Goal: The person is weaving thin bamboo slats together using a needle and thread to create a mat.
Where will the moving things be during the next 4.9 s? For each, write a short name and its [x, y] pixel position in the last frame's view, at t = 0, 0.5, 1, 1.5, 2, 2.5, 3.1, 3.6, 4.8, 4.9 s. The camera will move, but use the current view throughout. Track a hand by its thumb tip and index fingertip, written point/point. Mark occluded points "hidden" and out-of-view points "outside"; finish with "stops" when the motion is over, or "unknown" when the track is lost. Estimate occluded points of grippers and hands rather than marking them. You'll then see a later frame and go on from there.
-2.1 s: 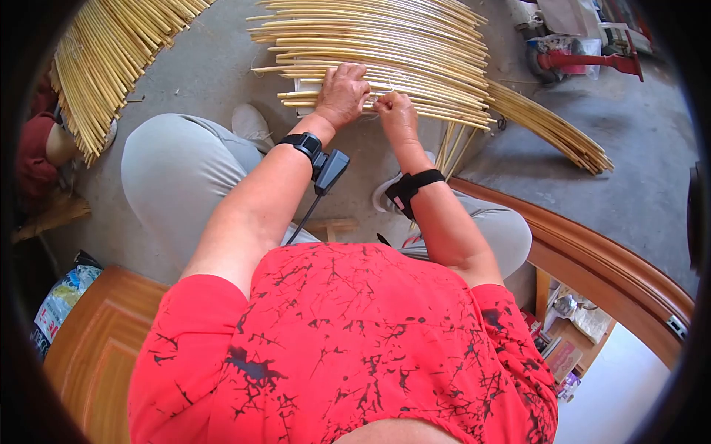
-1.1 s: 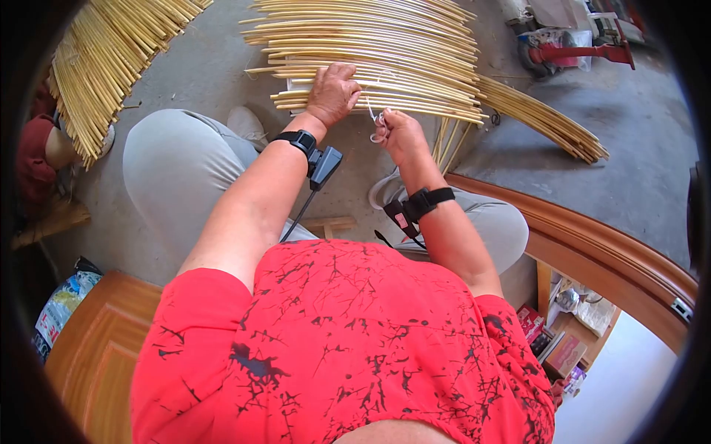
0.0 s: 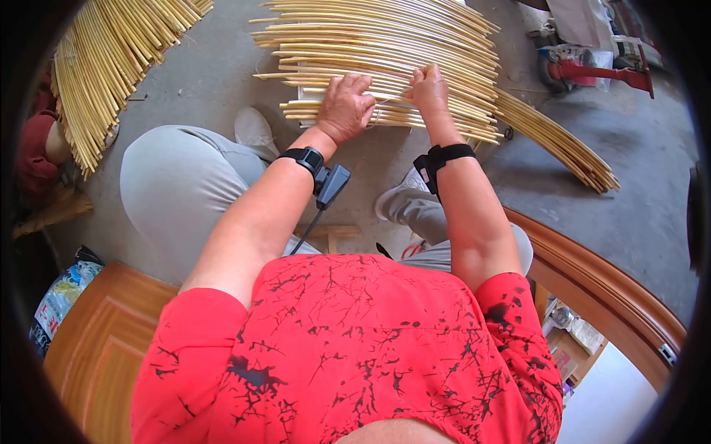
white thread with needle: [391, 98] [422, 63] [590, 142] [579, 200] [546, 211] [449, 184] [421, 138] [436, 125] hidden hidden
left hand: [374, 105]/[373, 101] [375, 105]/[372, 102] [374, 105]/[371, 101] [376, 107]/[374, 100] [370, 119]/[373, 105] [393, 117]/[400, 89] [403, 118]/[409, 86] [406, 115]/[411, 83] [429, 89]/[444, 73] [428, 90]/[440, 69]
right hand: [412, 71]/[421, 74] [478, 18]/[473, 21] unknown

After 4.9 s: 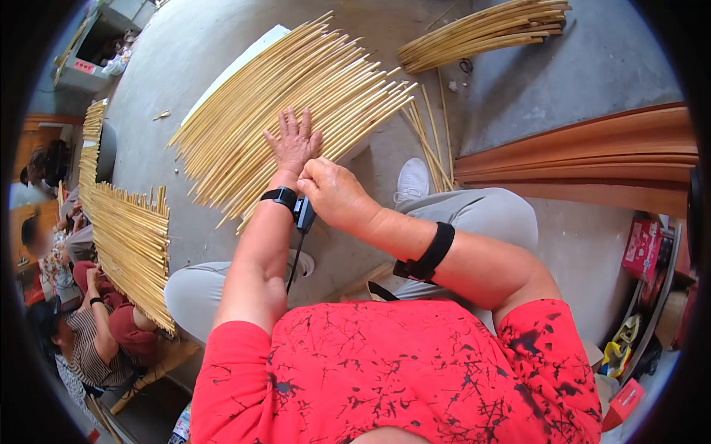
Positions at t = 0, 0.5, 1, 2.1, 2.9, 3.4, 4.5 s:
white thread with needle: hidden hidden [319, 187] [329, 182] [326, 181] [311, 198] [285, 241]
right hand: [301, 177]/[309, 178] [300, 186]/[307, 185] [308, 165]/[312, 167] [321, 162]/[324, 165] [320, 156]/[321, 159] [305, 165]/[304, 169] [271, 157]/[269, 154]

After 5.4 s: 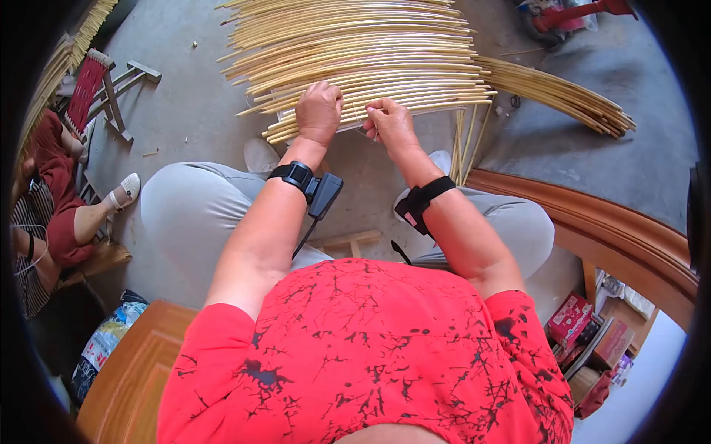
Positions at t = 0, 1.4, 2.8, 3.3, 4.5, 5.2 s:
white thread with needle: [361, 130] [359, 136] [358, 142] [359, 141] [355, 139] [352, 112]
right hand: [368, 106]/[366, 108] [361, 114]/[359, 116] [360, 114]/[359, 116] [361, 113]/[360, 114] [353, 103]/[366, 102] [353, 96]/[355, 95]

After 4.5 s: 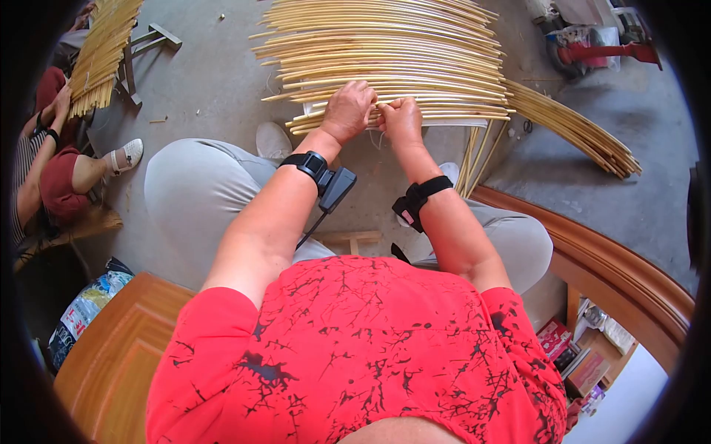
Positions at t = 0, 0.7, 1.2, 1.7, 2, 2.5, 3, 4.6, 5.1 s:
white thread with needle: [375, 138] [376, 111] [382, 89] [602, 153] [590, 207] [463, 209] [385, 122] [386, 108] [386, 109]
right hand: [379, 102]/[393, 104] [380, 95]/[382, 95] [415, 35]/[413, 38] unknown

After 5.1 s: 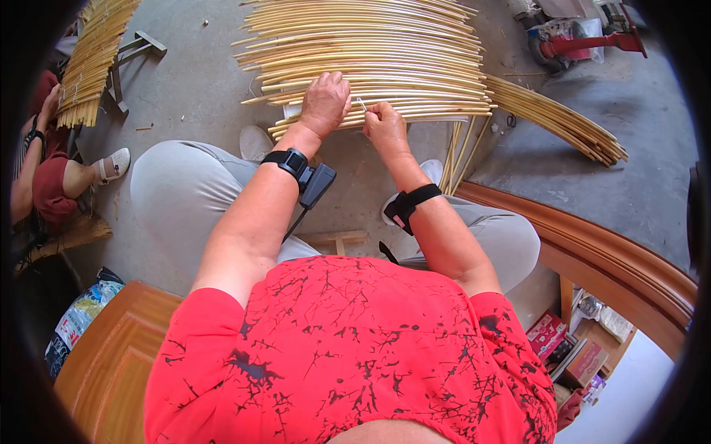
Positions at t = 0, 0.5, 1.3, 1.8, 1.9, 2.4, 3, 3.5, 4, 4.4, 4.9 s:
white thread with needle: [362, 105] [362, 106] [363, 106] [362, 106] [361, 106] [358, 113] [356, 82] [468, 48] [581, 185] [502, 193] [447, 104]
right hand: [369, 110]/[367, 111] [370, 108]/[368, 110] [368, 107]/[367, 110] [366, 107]/[364, 109] [366, 107]/[364, 110] [362, 98]/[365, 103] [356, 81]/[359, 81] outside unknown

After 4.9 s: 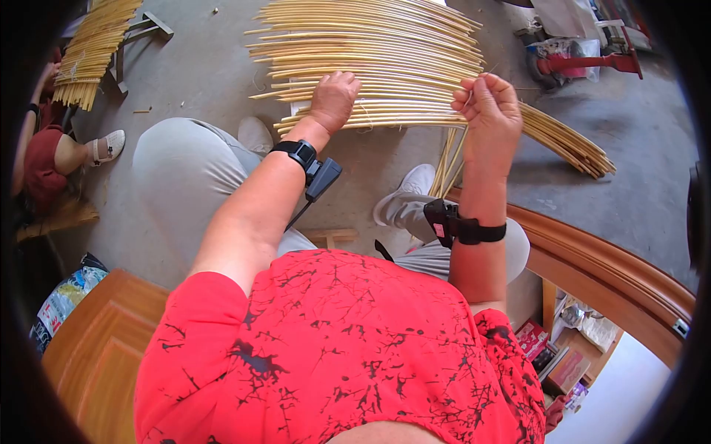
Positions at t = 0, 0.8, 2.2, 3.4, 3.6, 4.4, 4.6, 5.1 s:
white thread with needle: [458, 109] [413, 134] [367, 130] [358, 133] [358, 133] [360, 113] [360, 111] [359, 104]
right hand: [483, 78]/[482, 76] [445, 97]/[444, 97] [371, 107]/[370, 107] [365, 109]/[364, 111] [364, 110]/[364, 112] [361, 107]/[361, 108] [364, 107]/[364, 110] [360, 98]/[359, 108]

